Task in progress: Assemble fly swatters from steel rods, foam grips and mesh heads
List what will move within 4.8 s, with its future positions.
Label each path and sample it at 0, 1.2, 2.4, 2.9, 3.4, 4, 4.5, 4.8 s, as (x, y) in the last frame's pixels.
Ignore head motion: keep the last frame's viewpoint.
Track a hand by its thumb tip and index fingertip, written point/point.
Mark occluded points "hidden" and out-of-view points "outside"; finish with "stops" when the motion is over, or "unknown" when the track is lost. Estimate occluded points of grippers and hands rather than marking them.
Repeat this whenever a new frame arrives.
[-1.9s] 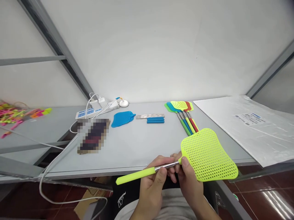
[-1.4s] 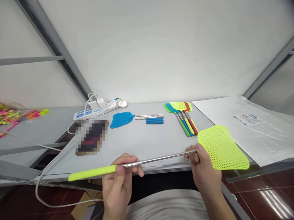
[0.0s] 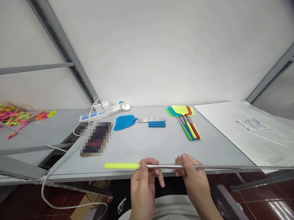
neon yellow fly swatter: (209, 167) (181, 168) (190, 173) (182, 164) (174, 166) (167, 153) (170, 155) (203, 141)
left hand: (142, 160)/(154, 163) (87, 165)/(100, 169) (120, 167)/(133, 173) (97, 161)/(109, 162) (121, 163)/(139, 167) (102, 158)/(110, 160) (125, 158)/(136, 169) (161, 156)/(169, 159)
right hand: (181, 155)/(184, 175) (233, 144)/(223, 144) (178, 158)/(159, 157) (213, 145)/(192, 141) (194, 149)/(172, 145) (200, 143)/(200, 131) (188, 150)/(177, 145) (180, 151)/(172, 151)

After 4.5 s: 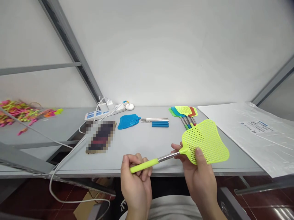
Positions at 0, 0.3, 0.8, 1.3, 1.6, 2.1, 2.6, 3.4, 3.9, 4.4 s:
neon yellow fly swatter: (179, 153) (210, 142) (197, 116) (190, 119) (189, 117) (190, 120) stops
telescopic steel rod: hidden hidden hidden hidden hidden (153, 121) (157, 110) (156, 126) (173, 132) (210, 144)
blue foam grip: hidden hidden hidden hidden (159, 128) (159, 128) (159, 128) (151, 131) (146, 151) (163, 158)
left hand: (130, 157)/(141, 168) (166, 156)/(173, 159) (154, 145)/(154, 143) (155, 146)/(155, 146) (155, 146)/(155, 147) (155, 148)/(155, 148) (153, 148)/(154, 147) (142, 144)/(142, 136) (147, 156)/(150, 146) (157, 163)/(163, 154)
right hand: (193, 150)/(182, 145) (185, 151)/(176, 151) (200, 124)/(201, 119) (195, 126)/(194, 126) (189, 120)/(188, 118) (148, 121)/(148, 118) (153, 113)/(153, 113) (149, 130)/(152, 133) (165, 119)/(160, 127) (222, 125)/(218, 136)

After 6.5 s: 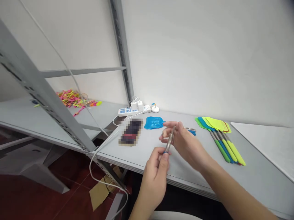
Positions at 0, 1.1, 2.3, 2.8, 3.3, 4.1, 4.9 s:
telescopic steel rod: (170, 141) (160, 138) (216, 178) (220, 184) (218, 187) (217, 172) (206, 179)
blue foam grip: (162, 159) (152, 156) (189, 188) (192, 191) (195, 195) (187, 159) (154, 170)
blue mesh swatter head: (154, 123) (152, 123) (287, 160) (286, 170) (272, 166) outside outside
left hand: (166, 153)/(169, 156) (154, 151)/(160, 152) (201, 187)/(198, 180) unknown
right hand: (177, 121)/(165, 126) (152, 129)/(151, 123) (277, 166)/(278, 183) (270, 175)/(265, 191) (246, 177)/(252, 199) (235, 173)/(233, 188) (241, 175)/(247, 198)

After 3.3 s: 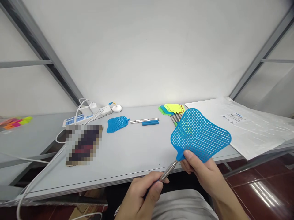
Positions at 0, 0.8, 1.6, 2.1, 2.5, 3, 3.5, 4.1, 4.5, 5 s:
telescopic steel rod: (169, 171) (164, 160) (158, 170) (184, 172) (184, 165) (179, 157) (202, 162) (183, 159) (181, 160) (165, 171)
blue foam grip: (148, 192) (132, 163) (90, 196) (119, 187) (99, 182) (55, 189) (104, 181) (38, 193) (38, 187) outside
blue mesh swatter head: (200, 136) (212, 159) (214, 152) (244, 160) (249, 152) (254, 136) hidden hidden hidden (276, 138)
left hand: (163, 182)/(168, 181) (120, 178)/(145, 156) (124, 181)/(141, 175) (145, 174)/(159, 174) (123, 172)/(139, 171) (83, 174)/(101, 175) (140, 165)/(156, 168) (71, 175)/(91, 177) (116, 166)/(131, 165) (105, 179)/(125, 175)
right hand: (186, 152)/(192, 168) (178, 153)/(180, 166) (184, 152)/(190, 168) (172, 168)/(176, 183) (181, 157)/(186, 177) (208, 142)/(212, 160) (181, 156)/(185, 173) (199, 142)/(208, 161) (190, 147)/(195, 165) (199, 150)/(203, 171)

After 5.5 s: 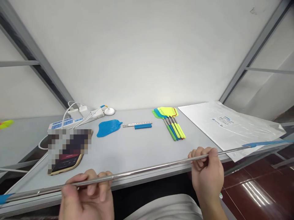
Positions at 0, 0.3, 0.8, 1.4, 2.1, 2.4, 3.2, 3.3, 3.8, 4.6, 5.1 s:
telescopic steel rod: (149, 169) (164, 166) (201, 149) (200, 155) (194, 163) (194, 169) (191, 168) (190, 169) (188, 184) (160, 171) (154, 175)
blue foam grip: (4, 199) (12, 199) (103, 181) (126, 180) (112, 188) (104, 190) (104, 191) (104, 192) (100, 194) stops
blue mesh swatter head: (266, 144) (273, 140) hidden hidden hidden hidden hidden hidden hidden (213, 151) (213, 159)
left hand: (75, 180)/(84, 180) (51, 184)/(63, 190) (125, 169)/(132, 168) (101, 172)/(112, 186) (81, 181)/(96, 193) (75, 179)/(89, 191) (75, 182)/(91, 193) (74, 182)/(90, 194) (70, 181)/(84, 193) (67, 185)/(85, 195) (67, 186)/(84, 196)
right hand: (212, 149)/(205, 163) (227, 144)/(218, 156) (185, 150)/(181, 156) (173, 161)/(172, 164) (158, 176)/(160, 173) (160, 178)/(159, 172) (155, 180)/(156, 176) (156, 182)/(157, 179) (149, 198)/(150, 185) (159, 173)/(158, 168) (169, 177)/(161, 168)

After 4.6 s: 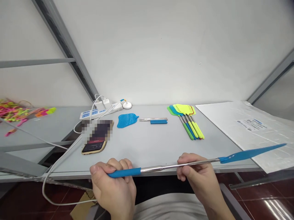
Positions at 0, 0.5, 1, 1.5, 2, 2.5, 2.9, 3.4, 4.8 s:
telescopic steel rod: (180, 165) (174, 169) (169, 168) (174, 160) (214, 121) (190, 114) (188, 116) hidden (181, 120)
blue foam grip: (124, 173) (124, 175) (140, 170) (144, 168) (199, 142) (198, 130) (195, 134) hidden (181, 130)
blue mesh swatter head: (254, 153) (254, 161) (235, 162) (217, 146) (232, 91) (183, 103) (182, 107) stops
left hand: (99, 163)/(113, 174) (99, 164)/(112, 175) (116, 157)/(127, 168) (119, 161)/(132, 170) (188, 156)/(192, 151) (150, 144)/(152, 142) (150, 144)/(152, 144) (151, 145)/(152, 145) (151, 147)/(152, 146)
right hand: (178, 167)/(177, 163) (190, 173)/(181, 163) (195, 163)/(196, 171) (192, 153)/(195, 165) (199, 126)/(197, 122) (187, 118)/(189, 116) (186, 122)/(188, 119) (158, 118)/(158, 115) (153, 123)/(154, 123)

